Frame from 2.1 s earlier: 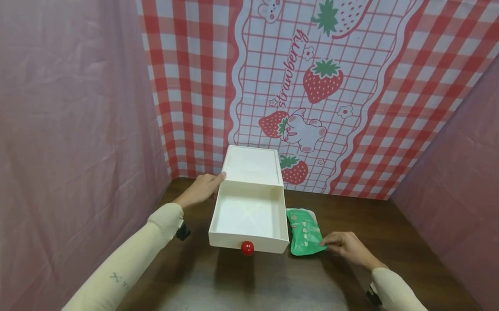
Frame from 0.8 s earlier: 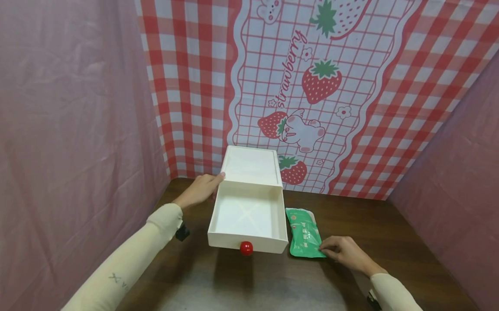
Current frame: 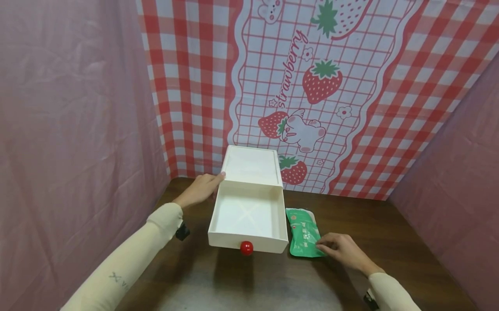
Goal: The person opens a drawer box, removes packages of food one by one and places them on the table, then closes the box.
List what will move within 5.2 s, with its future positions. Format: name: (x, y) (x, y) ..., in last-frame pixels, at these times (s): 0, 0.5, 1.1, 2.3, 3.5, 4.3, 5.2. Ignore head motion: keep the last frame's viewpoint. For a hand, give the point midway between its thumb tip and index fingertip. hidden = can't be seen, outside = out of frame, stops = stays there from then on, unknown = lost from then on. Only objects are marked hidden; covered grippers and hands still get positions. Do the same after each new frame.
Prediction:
right hand: (320, 245) (314, 242) (309, 246) (297, 261) (283, 269) (272, 261) (260, 256)

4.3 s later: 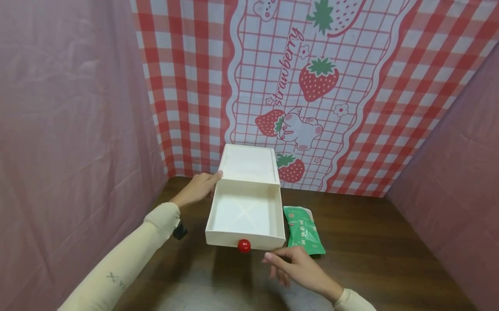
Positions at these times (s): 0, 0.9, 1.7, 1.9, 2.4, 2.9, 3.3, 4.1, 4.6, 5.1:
white drawer with red knob: (246, 218) (246, 218) (246, 218) (246, 218) (246, 218) (246, 216) (246, 215) (246, 211) stops
right hand: (270, 259) (257, 254) (251, 255) (249, 254) (246, 250) (247, 245) (246, 241) (248, 235) (247, 232) (247, 227)

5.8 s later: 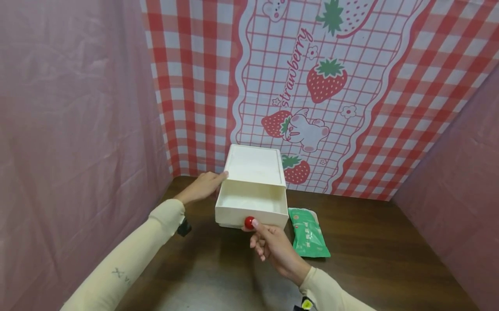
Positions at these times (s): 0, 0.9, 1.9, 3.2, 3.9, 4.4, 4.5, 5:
white drawer with red knob: (252, 206) (252, 202) (253, 199) (253, 195) stops
right hand: (253, 223) (254, 216) (255, 209) (255, 204) (255, 200) stops

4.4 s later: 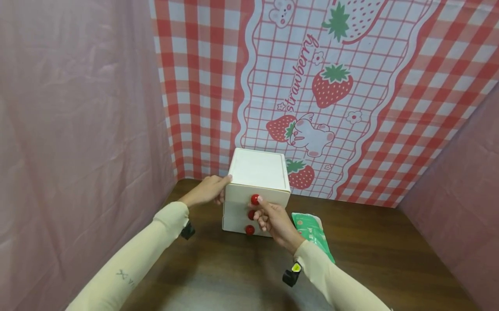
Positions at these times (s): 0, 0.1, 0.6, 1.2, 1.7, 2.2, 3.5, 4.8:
right hand: (258, 201) (259, 201) (259, 200) (259, 199) (259, 203) (261, 209) (259, 218) (256, 216)

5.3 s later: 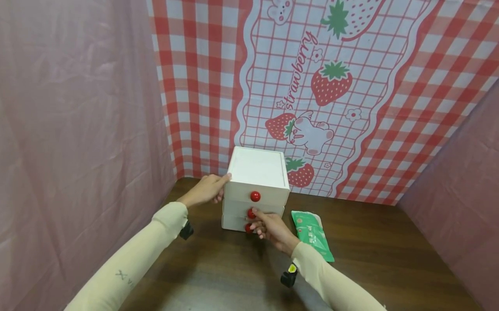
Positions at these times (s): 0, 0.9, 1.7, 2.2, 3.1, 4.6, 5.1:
white drawer with red knob: (253, 211) (252, 215) (251, 219) (252, 222) (252, 226) (252, 233) (252, 236)
right hand: (256, 215) (255, 222) (254, 228) (254, 233) (254, 241) (253, 255) (254, 260)

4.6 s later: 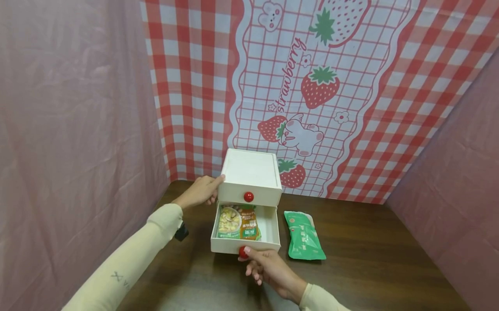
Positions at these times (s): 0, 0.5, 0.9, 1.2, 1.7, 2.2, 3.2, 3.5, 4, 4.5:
right hand: (247, 254) (248, 258) (248, 262) (249, 264) (248, 266) (248, 269) (252, 270) (256, 257) (261, 235) (261, 235)

